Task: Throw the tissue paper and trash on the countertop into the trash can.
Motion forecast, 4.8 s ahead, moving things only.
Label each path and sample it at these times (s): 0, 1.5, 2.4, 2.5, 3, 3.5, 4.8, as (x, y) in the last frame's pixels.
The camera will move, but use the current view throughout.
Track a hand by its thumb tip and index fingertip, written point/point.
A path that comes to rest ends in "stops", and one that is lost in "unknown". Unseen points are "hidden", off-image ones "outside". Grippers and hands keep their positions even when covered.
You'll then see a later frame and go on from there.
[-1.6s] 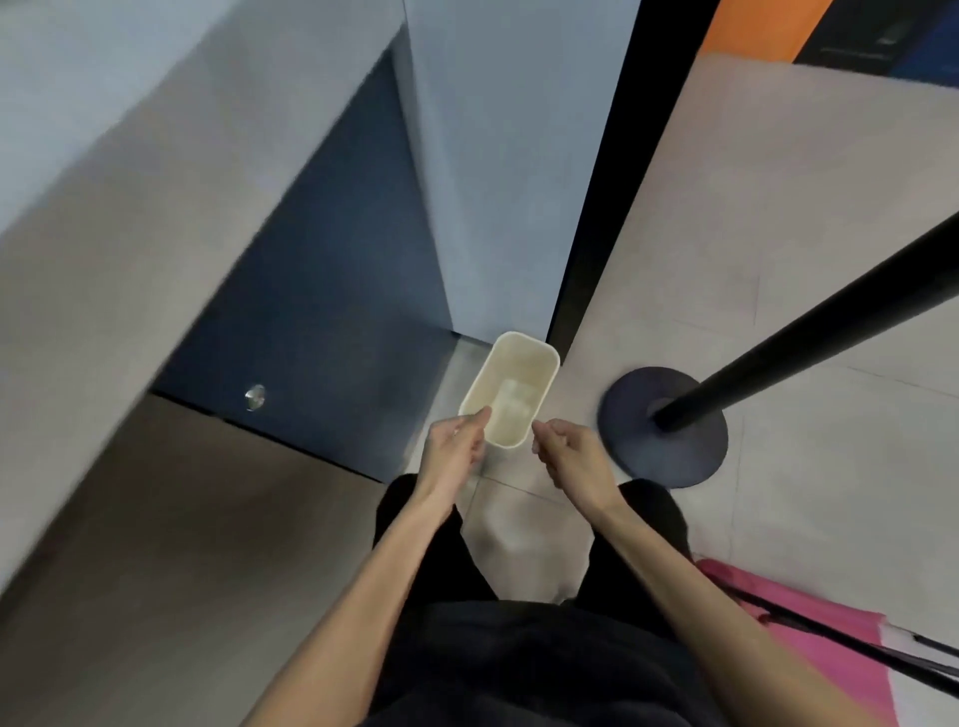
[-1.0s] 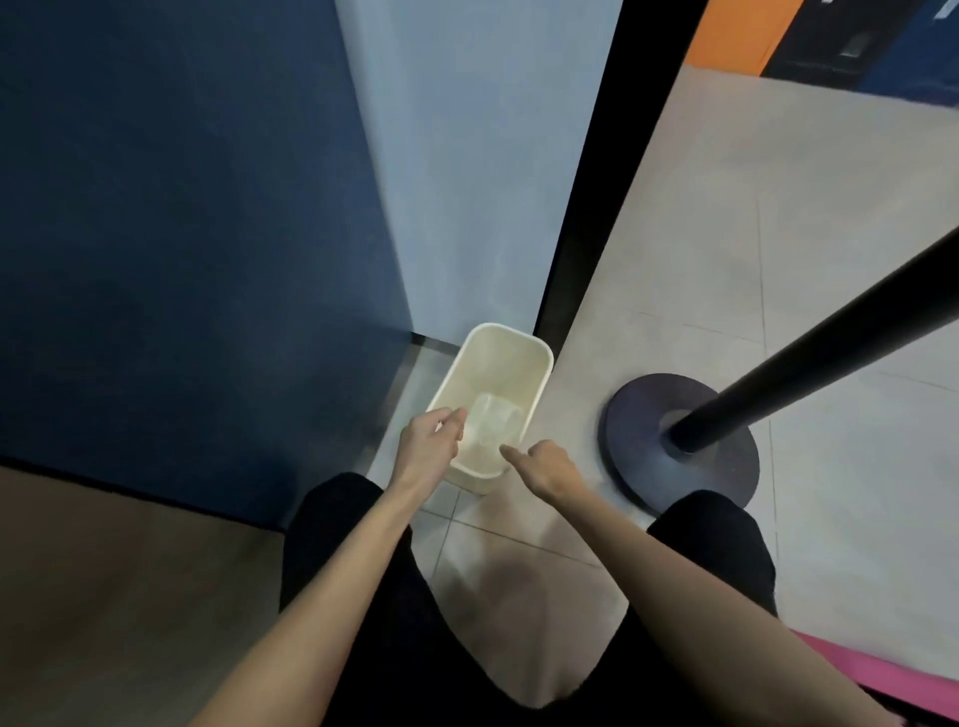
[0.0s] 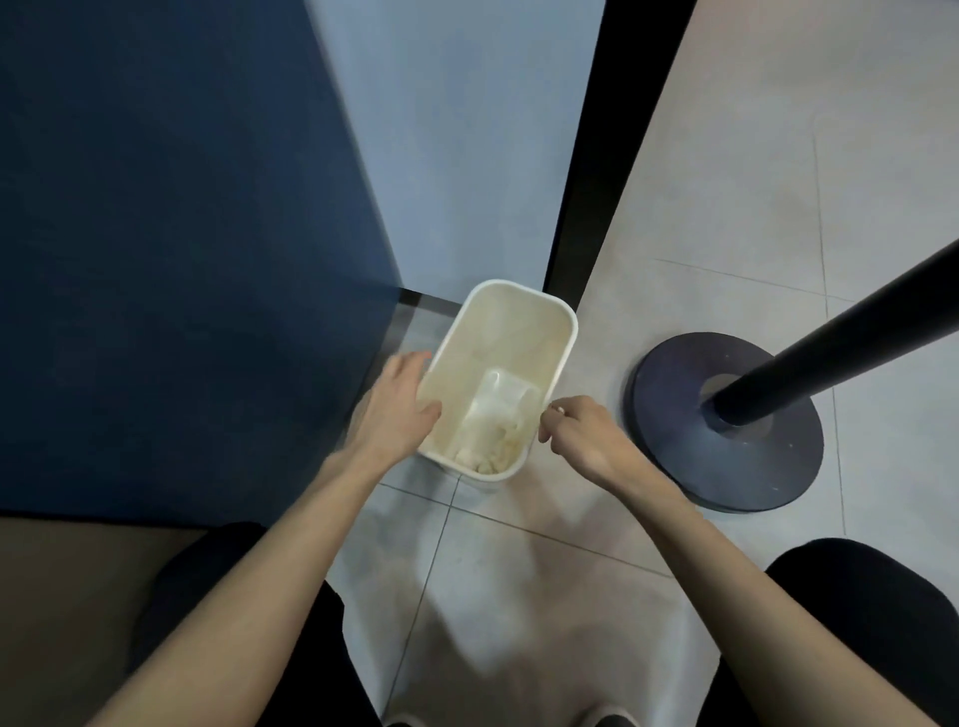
right hand: (549, 417)/(543, 441) (541, 406)/(552, 379) unknown

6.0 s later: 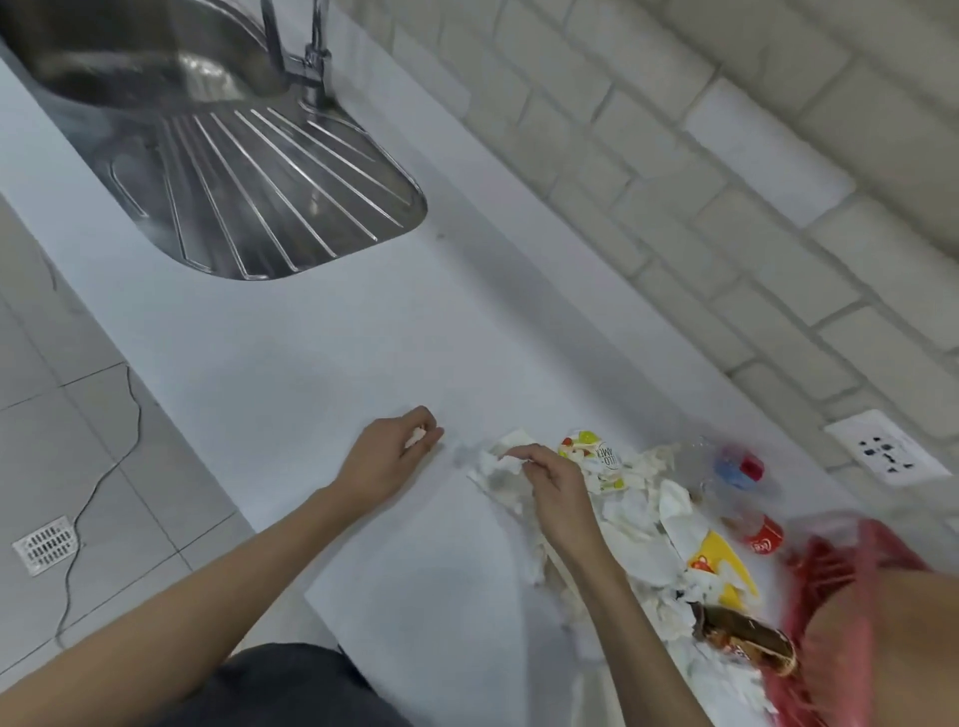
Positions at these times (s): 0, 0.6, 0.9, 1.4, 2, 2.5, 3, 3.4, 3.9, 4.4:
crumpled white tissue: (417, 436) (477, 465) (521, 502) (439, 551) (445, 528) (436, 508) (434, 508) (455, 677) outside outside
crumpled white tissue: (502, 468) (584, 514) (588, 579) (524, 614) (505, 588) (504, 590) (504, 592) hidden hidden hidden
left hand: (438, 427)/(426, 439) (498, 472)/(494, 470) (536, 505)/(528, 501) (462, 560)/(427, 548) (437, 525)/(466, 536) (473, 519)/(431, 531) (468, 513)/(448, 532) (492, 721)/(467, 724) outside outside
right hand: (526, 468)/(503, 461) (576, 532)/(576, 524) (594, 602)/(604, 602) (511, 634)/(503, 627) (505, 563)/(501, 618) (518, 571)/(497, 577) (496, 564)/(486, 625) outside outside outside

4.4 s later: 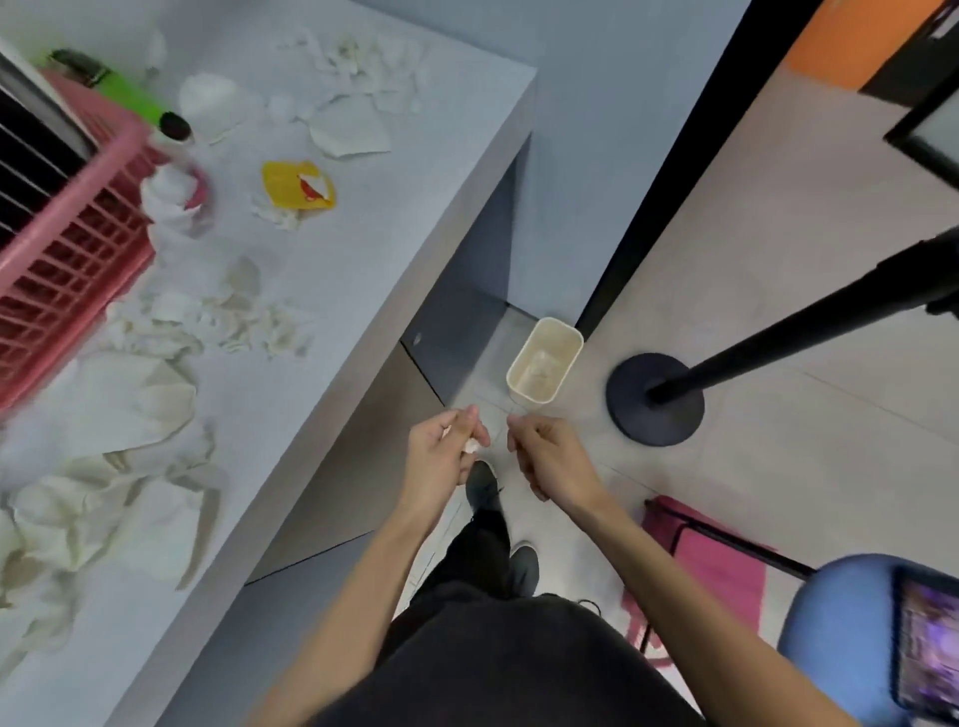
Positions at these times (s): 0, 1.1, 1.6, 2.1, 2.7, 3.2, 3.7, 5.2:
crumpled white tissue: (470, 445) hidden (541, 375) (537, 382) (537, 382) (537, 382) (537, 382) hidden
left hand: (473, 406)/(480, 448) (545, 340)/(535, 353) (549, 373)/(548, 365) (543, 347)/(548, 341) (520, 358)/(527, 346) (518, 359)/(530, 343) (545, 375)/(549, 374) outside
right hand: (515, 418)/(521, 455) (587, 351)/(594, 371) (578, 354)/(583, 373) (578, 368)/(582, 385) (553, 352)/(557, 332) (571, 373)/(572, 355) (580, 380)/(568, 379) outside

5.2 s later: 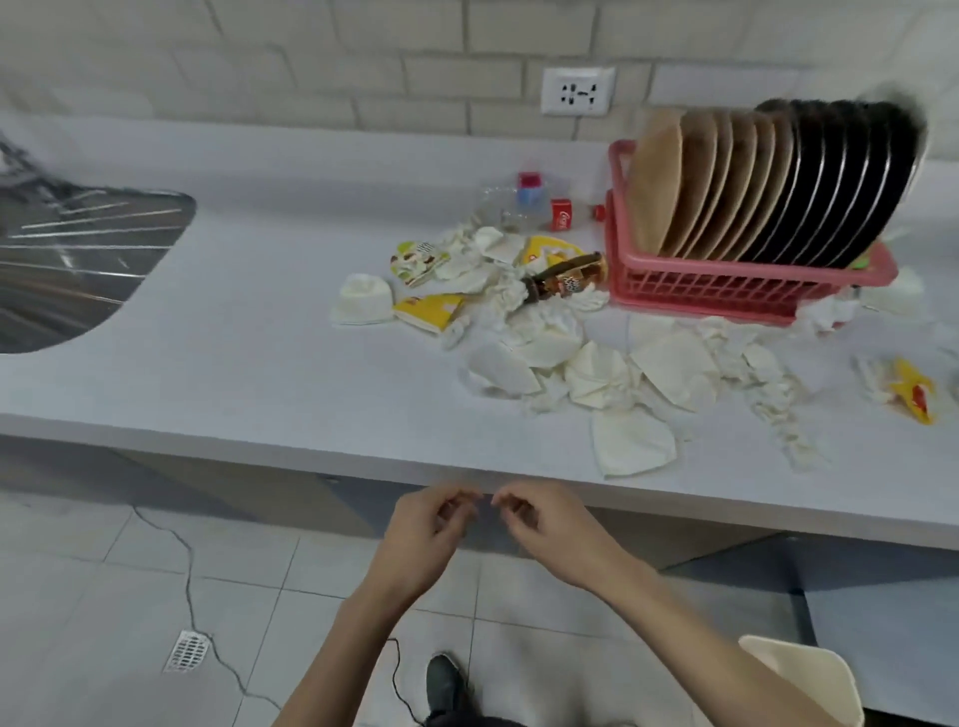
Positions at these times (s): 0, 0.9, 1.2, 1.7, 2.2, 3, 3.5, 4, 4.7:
flattened white paper cup: (364, 300) (364, 300) (368, 301) (348, 299) (466, 346) (812, 682) (905, 680) (852, 669) (765, 676)
flattened yellow paper cup: (429, 312) (429, 312) (409, 313) (438, 308) (552, 403) outside outside outside outside
left hand: (468, 505)/(486, 500) (340, 298)/(350, 285) (356, 300)/(359, 269) (342, 283)/(346, 270) (466, 322)/(478, 305) (842, 670)/(860, 652) (937, 672)/(949, 659) (870, 656)/(870, 657) (784, 665)/(796, 672)
right hand: (504, 509)/(488, 510) (412, 317)/(413, 285) (415, 314)/(408, 295) (423, 285)/(424, 259) (549, 371)/(559, 339) outside outside outside outside

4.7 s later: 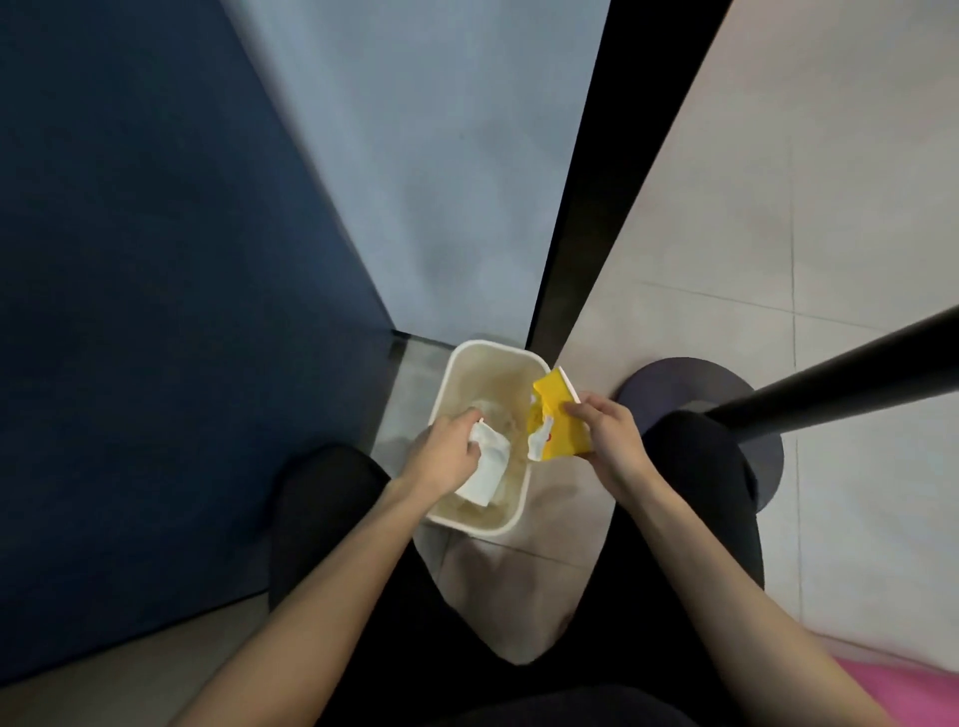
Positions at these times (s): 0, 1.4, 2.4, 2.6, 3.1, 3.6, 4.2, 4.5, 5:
flattened yellow paper cup: (557, 418) (492, 424) stops
left hand: (467, 441)/(480, 419) (436, 439)/(432, 396) (444, 447)/(445, 389) (436, 429)/(436, 375) (447, 512)/(479, 497) unknown
right hand: (566, 410)/(555, 408) (508, 407)/(517, 374) (536, 432)/(555, 384) (534, 416)/(542, 375) (529, 522)/(505, 513) unknown

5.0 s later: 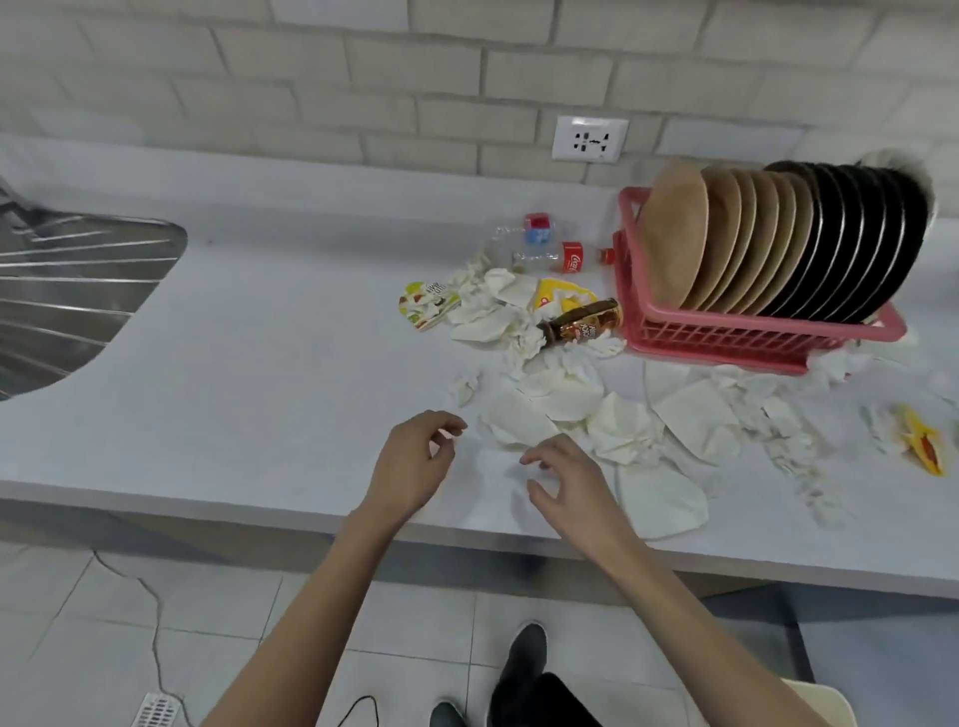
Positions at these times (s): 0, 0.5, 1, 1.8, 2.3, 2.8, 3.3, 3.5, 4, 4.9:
ragged white tissue wad: (523, 343) (523, 343) (523, 343) (480, 368) (471, 372) (421, 383) (402, 399) (412, 389) (427, 393) (818, 663)
crushed white paper cup: (518, 418) (490, 425) (498, 383) (538, 388) (547, 409) (486, 424) (463, 432) (467, 437) (477, 438) outside
left hand: (442, 442)/(465, 429) (466, 397)/(481, 387) (456, 370)/(460, 382) (480, 378)/(454, 371) (465, 376)/(442, 379) (424, 381)/(428, 385) (395, 402)/(388, 399) (402, 376)/(420, 367) (451, 400)/(439, 397) (852, 701)/(852, 704)
right hand: (531, 484)/(521, 465) (491, 463)/(485, 417) (493, 386)/(491, 367) (517, 382)/(526, 377) (524, 409)/(530, 395) (473, 429)/(480, 394) (454, 452)/(459, 410) (457, 462)/(463, 417) (463, 451)/(475, 414) outside

